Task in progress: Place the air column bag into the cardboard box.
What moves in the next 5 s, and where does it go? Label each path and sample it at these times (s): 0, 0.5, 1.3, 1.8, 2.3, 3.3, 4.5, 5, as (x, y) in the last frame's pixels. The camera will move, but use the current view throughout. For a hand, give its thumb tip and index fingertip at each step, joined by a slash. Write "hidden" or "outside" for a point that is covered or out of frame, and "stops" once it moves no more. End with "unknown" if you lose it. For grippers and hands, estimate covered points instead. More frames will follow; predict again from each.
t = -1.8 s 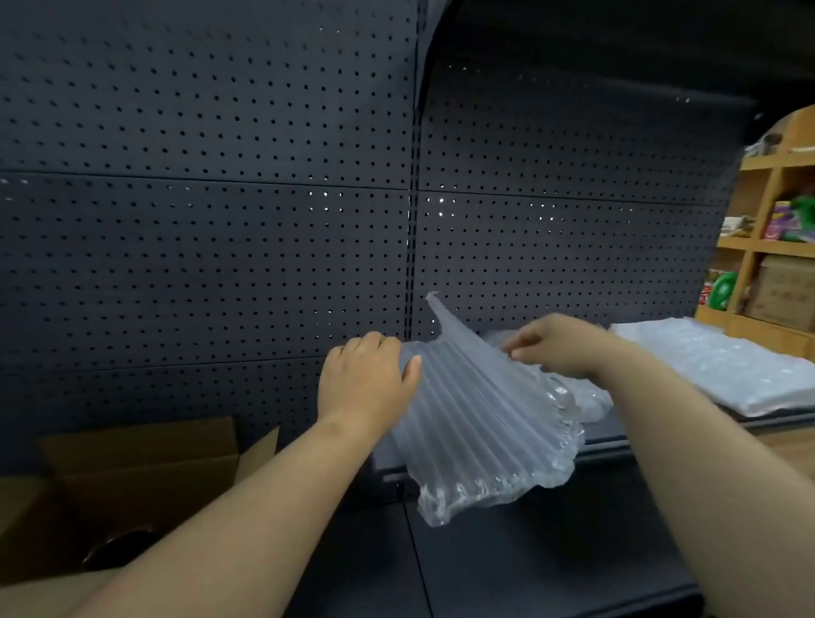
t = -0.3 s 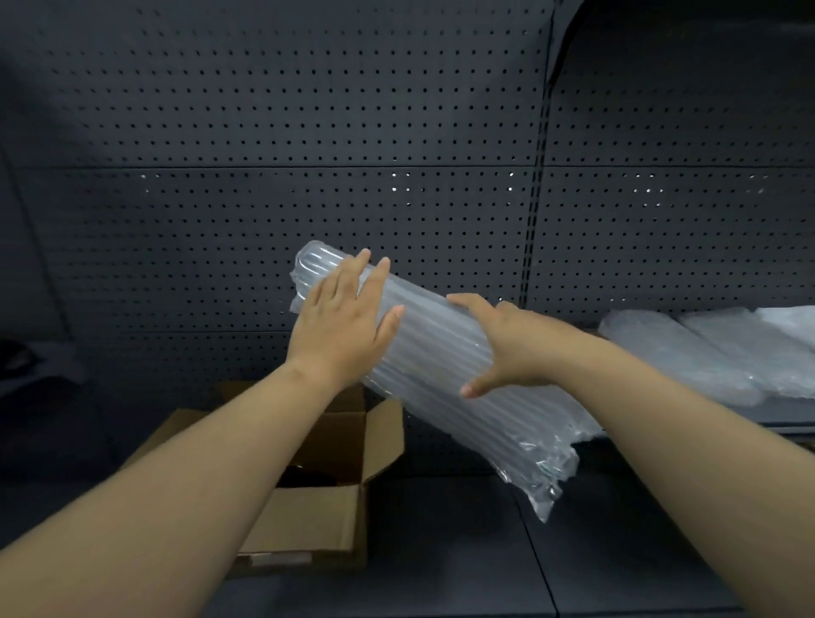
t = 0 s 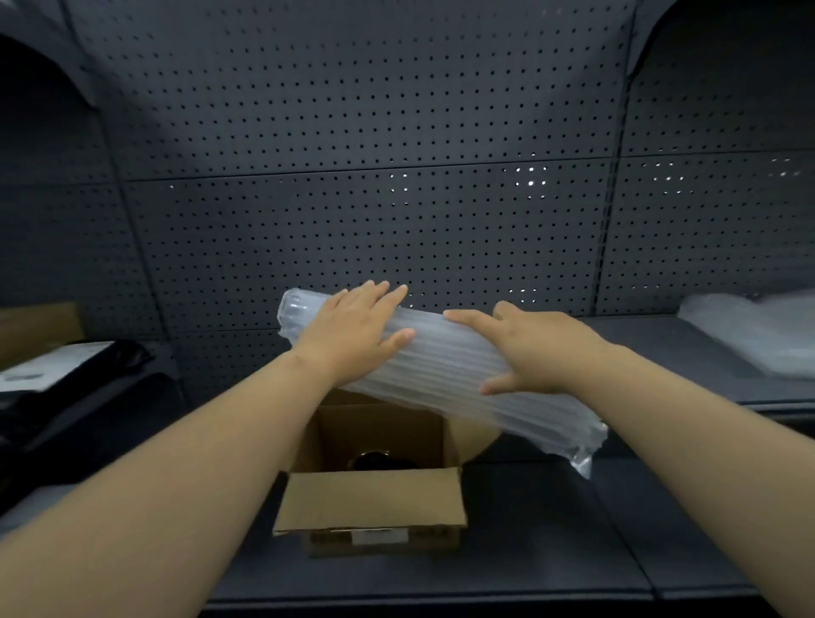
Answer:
clear air column bag: (439, 370) (345, 405) (380, 398) (379, 386) (384, 379) (395, 386) (402, 425) (400, 425)
left hand: (411, 325)/(402, 277) (294, 423)/(289, 372) (299, 416)/(291, 370) (317, 395)/(292, 367) (333, 382)/(313, 365) (354, 387)/(333, 381) (369, 425)/(353, 417) (367, 427)/(355, 418)
right hand: (471, 386)/(443, 303) (397, 439)/(384, 349) (449, 421)/(453, 368) (434, 399)/(440, 364) (420, 388)/(428, 364) (415, 382)/(436, 384) (434, 421)/(446, 399) (431, 402)/(426, 405)

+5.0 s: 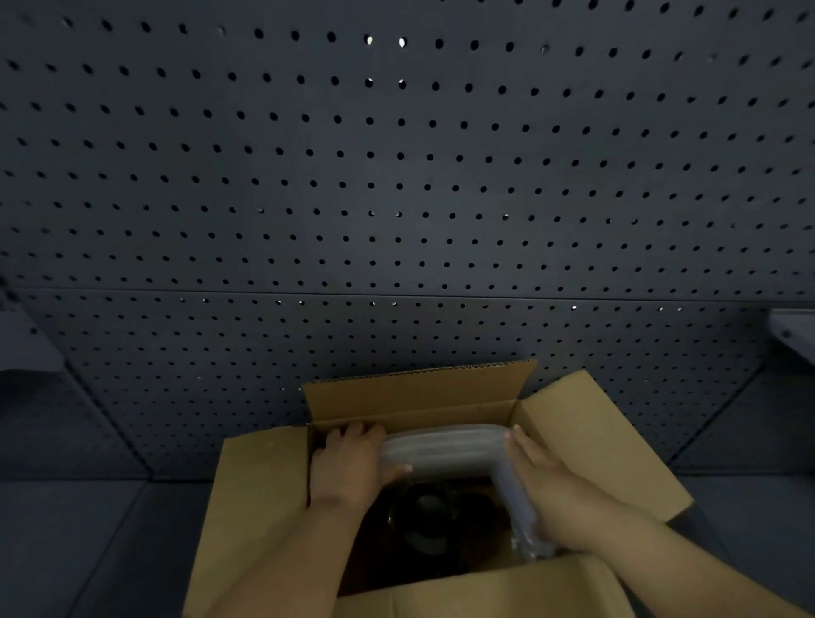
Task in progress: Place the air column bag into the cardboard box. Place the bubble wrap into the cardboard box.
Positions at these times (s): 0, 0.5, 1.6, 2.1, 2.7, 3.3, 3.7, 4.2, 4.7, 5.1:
clear air column bag: (458, 450) (458, 456) (460, 475) (458, 478) (459, 476) (485, 525) stops
left hand: (410, 460)/(384, 433) (412, 471)/(387, 440) (390, 479)/(390, 463) (388, 484)/(388, 477) (389, 475)/(387, 461) (449, 441)/(433, 433) (572, 424)/(531, 402) outside outside outside
right hand: (532, 440)/(508, 427) (513, 482)/(491, 431) (525, 507)/(507, 453) (505, 487)/(502, 444) (501, 493)/(480, 455) (528, 463)/(515, 447) (628, 484)/(643, 474) outside outside outside

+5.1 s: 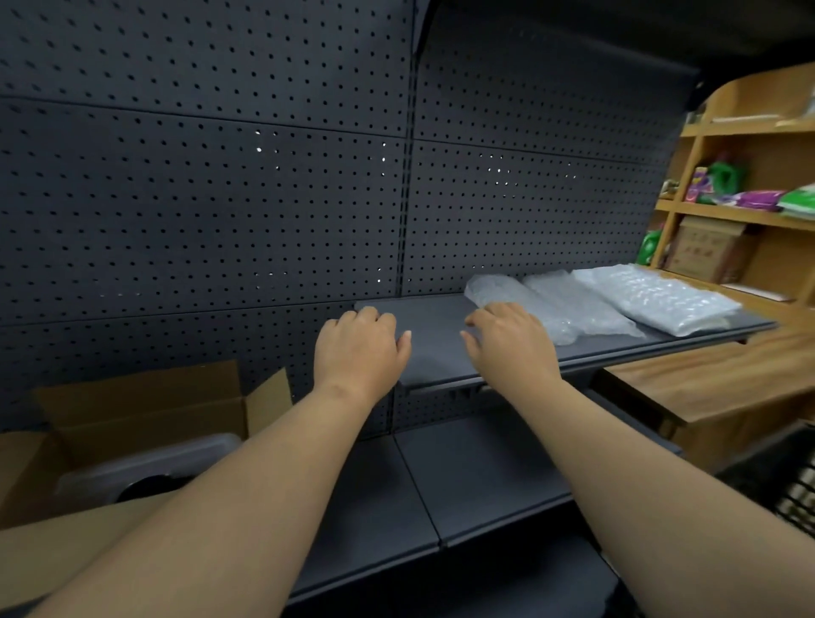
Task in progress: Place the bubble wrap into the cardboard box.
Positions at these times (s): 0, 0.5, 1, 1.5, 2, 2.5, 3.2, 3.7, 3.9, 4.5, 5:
folded bubble wrap sheet: (581, 303) (581, 303) (581, 303) (581, 303) (580, 304) (573, 306) (585, 254) (523, 240) (457, 254) (278, 313) (208, 366)
left hand: (405, 324)/(384, 325) (503, 293)/(480, 293) (521, 286)/(499, 292) (561, 273)/(541, 278) (573, 269)/(551, 274) (565, 268)/(544, 273) (552, 255)/(530, 261) (488, 250)/(466, 253) (419, 257)/(399, 254) (264, 297)/(237, 308) (191, 352)/(176, 345)
right hand: (463, 328)/(469, 318) (536, 297)/(535, 287) (550, 295)/(548, 286) (607, 287)/(607, 280) (593, 299)/(606, 308) (575, 315)/(594, 317) (601, 273)/(604, 263) (541, 265)/(542, 248) (474, 281)/(477, 262) (293, 352)/(300, 322) (204, 377)/(259, 347)

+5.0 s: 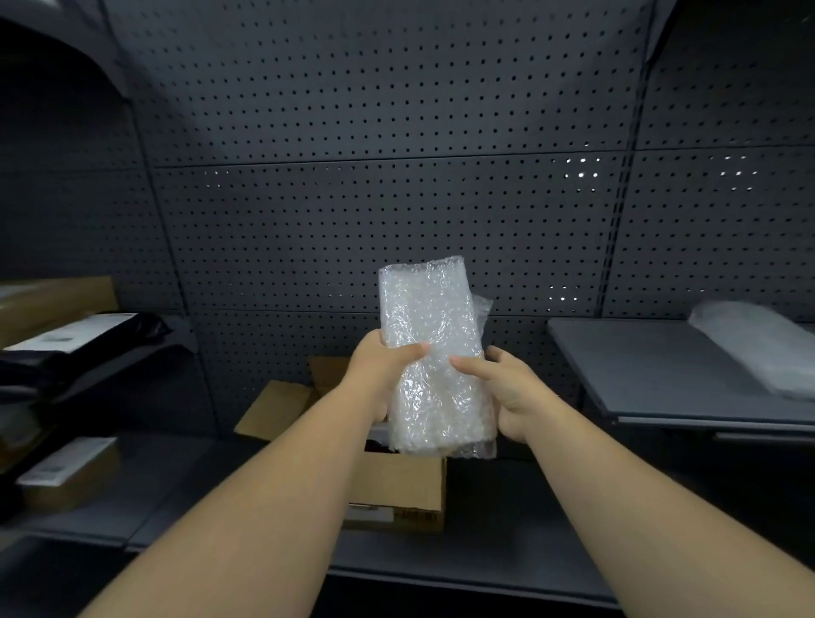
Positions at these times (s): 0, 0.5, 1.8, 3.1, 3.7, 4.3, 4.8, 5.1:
folded bubble wrap sheet: (436, 357) (262, 365) (345, 337) (346, 353) (352, 369) (337, 378) (313, 385) (304, 403)
left hand: (430, 344)/(418, 337) (294, 359)/(291, 344) (351, 339)/(357, 334) (332, 357)/(348, 350) (350, 366)/(358, 359) (344, 373)/(349, 365) (310, 379)/(309, 362) (299, 407)/(296, 403)
right hand: (439, 365)/(471, 348) (307, 371)/(306, 369) (369, 352)/(372, 345) (398, 336)/(382, 323) (361, 379)/(364, 362) (344, 387)/(353, 367) (340, 382)/(341, 361) (327, 403)/(328, 379)

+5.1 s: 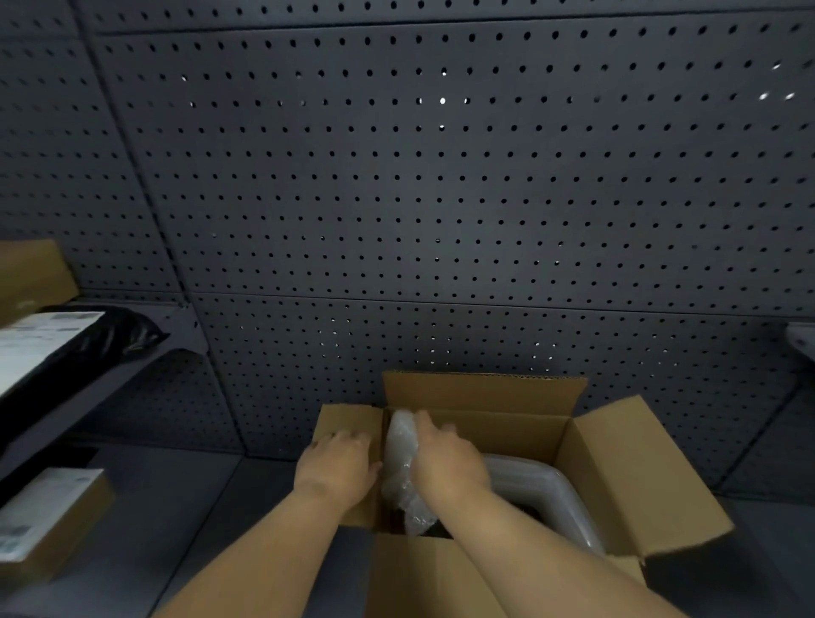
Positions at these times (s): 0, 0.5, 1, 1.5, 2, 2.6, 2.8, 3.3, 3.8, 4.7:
folded bubble wrap sheet: (404, 469) (394, 480) (405, 500) (402, 498) (401, 512) (406, 520) (404, 518) (402, 518) (405, 512) hidden
left hand: (379, 454)/(367, 441) (379, 459)/(373, 435) (381, 460)/(376, 429) (384, 462)/(377, 429) (383, 464)/(377, 433) (384, 465)/(378, 430) (385, 465)/(379, 431) (385, 465)/(379, 430) (384, 464)/(378, 432) (555, 430)/(528, 427)
right hand: (425, 452)/(417, 407) (400, 494)/(411, 435) (392, 499)/(417, 442) (404, 504)/(403, 497) (404, 512)/(393, 465) (422, 520)/(389, 493) (426, 524)/(392, 496) (419, 529)/(403, 513) (419, 523)/(400, 493) (603, 462)/(591, 436)

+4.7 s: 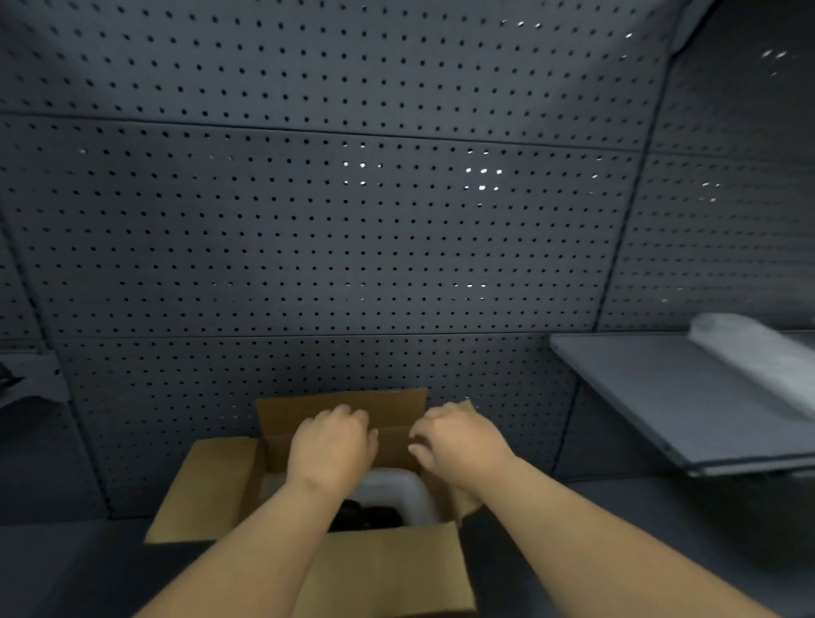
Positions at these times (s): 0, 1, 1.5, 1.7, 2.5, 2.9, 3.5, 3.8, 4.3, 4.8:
folded bubble wrap sheet: (762, 359) (762, 359) (762, 359) (762, 359) (777, 367) (769, 371) (784, 337) (783, 314) (695, 326) (538, 347)
left hand: (376, 419)/(362, 422) (568, 401)/(539, 395) (681, 359)/(643, 350) (728, 347)/(687, 341) (789, 351)/(743, 346) (765, 362)/(736, 358) (784, 345)/(757, 321) (758, 312)/(729, 302) (657, 332)/(626, 319) (493, 359)/(465, 341)
right hand: (408, 438)/(408, 424) (616, 418)/(604, 403) (748, 364)/(735, 350) (799, 351)/(780, 340) (802, 369)/(814, 371) (797, 378)/(811, 372) (800, 346)/(793, 328) outside (791, 346)/(757, 318) (631, 363)/(603, 340)

